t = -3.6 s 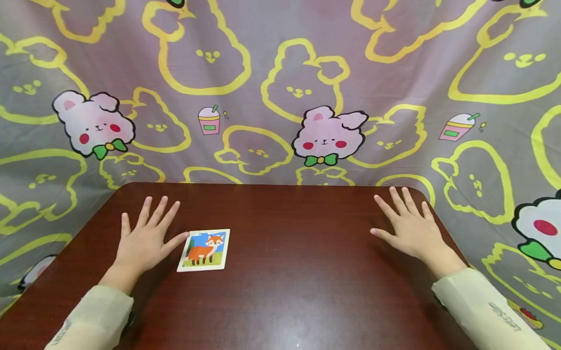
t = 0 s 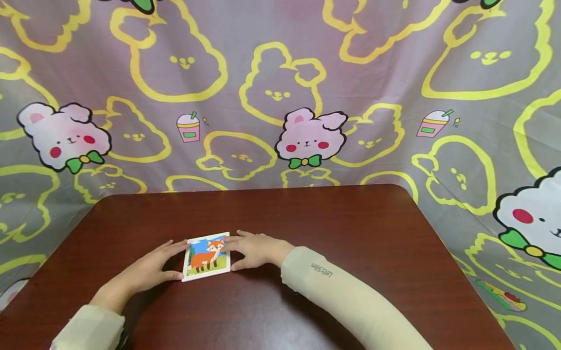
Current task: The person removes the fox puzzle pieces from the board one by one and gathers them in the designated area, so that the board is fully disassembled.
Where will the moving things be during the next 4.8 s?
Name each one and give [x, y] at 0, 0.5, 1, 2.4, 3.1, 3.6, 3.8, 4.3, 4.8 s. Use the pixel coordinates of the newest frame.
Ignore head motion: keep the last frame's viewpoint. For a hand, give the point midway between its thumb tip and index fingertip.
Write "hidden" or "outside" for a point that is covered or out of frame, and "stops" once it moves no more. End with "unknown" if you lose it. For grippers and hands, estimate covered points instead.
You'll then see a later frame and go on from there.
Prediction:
fox puzzle board: [207, 257] [219, 254] [234, 250] [267, 254] [288, 262] [297, 269] stops
puzzle piece with sky and treetop: [195, 246] [207, 244] [221, 241] [254, 244] [275, 253] [282, 258] stops
puzzle piece with sky and fox ear: [208, 244] [219, 242] [233, 239] [266, 243] [287, 250] [295, 257] [297, 258] [298, 260] [294, 258]
puzzle piece with fox face: [218, 244] [230, 241] [244, 239] [278, 243] [298, 250] [305, 256] [308, 259] [307, 260] hidden
left hand: [188, 262] [200, 260] [214, 255] [248, 260] [268, 268] [276, 274] [278, 277] [277, 270] [279, 270]
right hand: [224, 261] [236, 258] [251, 257] [285, 261] [307, 272] [316, 280] [317, 283] [315, 277] [288, 263]

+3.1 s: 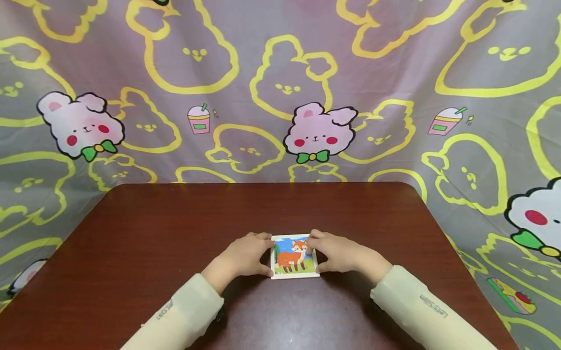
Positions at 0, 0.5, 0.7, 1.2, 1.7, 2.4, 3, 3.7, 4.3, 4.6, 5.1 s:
fox puzzle board: [294, 256] [302, 263] stops
puzzle piece with sky and treetop: [280, 246] [288, 251] [290, 254] [291, 254] [290, 254] [290, 254] [290, 254] [289, 252] [290, 251] [291, 250] [294, 248]
puzzle piece with sky and fox ear: [293, 244] [300, 250] stops
puzzle piece with fox face: [303, 244] [311, 250] [313, 253] [313, 254] hidden hidden hidden hidden hidden hidden [314, 253]
left hand: [273, 260] [282, 267] [283, 270] [283, 263] stops
right hand: [312, 266] [321, 274] [322, 277] [320, 271] [294, 256] [292, 256] [291, 255] [291, 254] [289, 250] [288, 250] [291, 246]

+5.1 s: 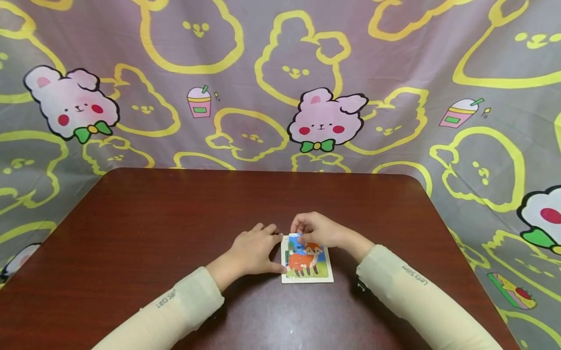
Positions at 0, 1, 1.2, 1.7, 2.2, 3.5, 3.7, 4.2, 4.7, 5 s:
puzzle piece with sky and treetop: [296, 241] [321, 235] [328, 234] [335, 231] [333, 230] hidden hidden hidden hidden hidden
right hand: [294, 239] [321, 234] [329, 233] [336, 230] [334, 227] [306, 236] [302, 241] [300, 248] stops

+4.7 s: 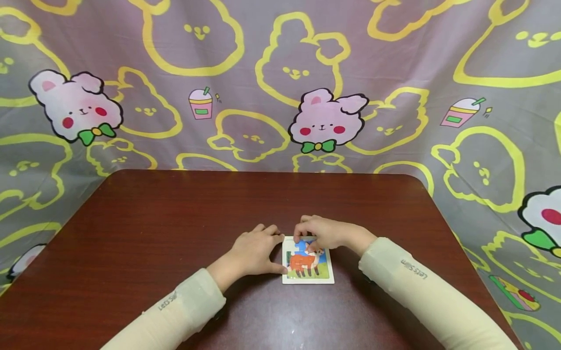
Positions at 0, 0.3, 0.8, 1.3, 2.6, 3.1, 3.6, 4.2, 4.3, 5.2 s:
puzzle piece with sky and fox ear: [303, 246] [304, 246] [303, 245] [304, 244] [307, 243] [314, 240] [326, 236] [342, 230] [346, 229] [353, 228]
right hand: [302, 249] [302, 249] [303, 250] [301, 248] [303, 245] [310, 242] [322, 237] [338, 227] [341, 226] [351, 226]

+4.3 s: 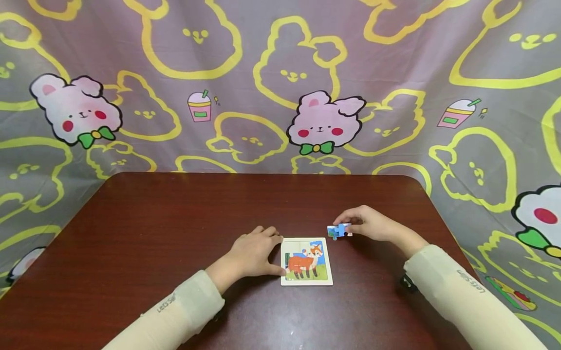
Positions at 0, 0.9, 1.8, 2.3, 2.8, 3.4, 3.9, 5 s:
right hand: [339, 227] [349, 227] [333, 231] [310, 253] [309, 257] [313, 254] [314, 253] [310, 246]

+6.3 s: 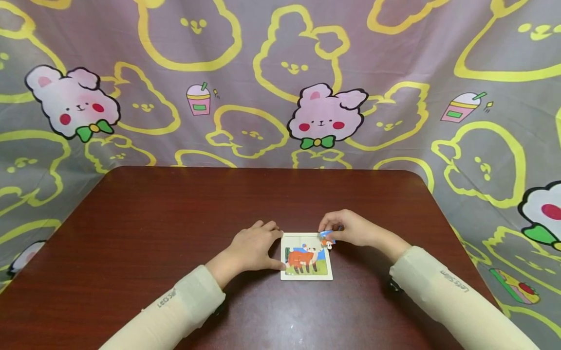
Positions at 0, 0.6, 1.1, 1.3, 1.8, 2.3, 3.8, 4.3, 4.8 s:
puzzle piece with fox face: [327, 237] [342, 233] [356, 227] [362, 225] [373, 224] stops
right hand: [323, 237] [338, 231] [354, 223] [360, 221] [369, 222] [370, 222] [318, 235] [299, 249] [299, 253]

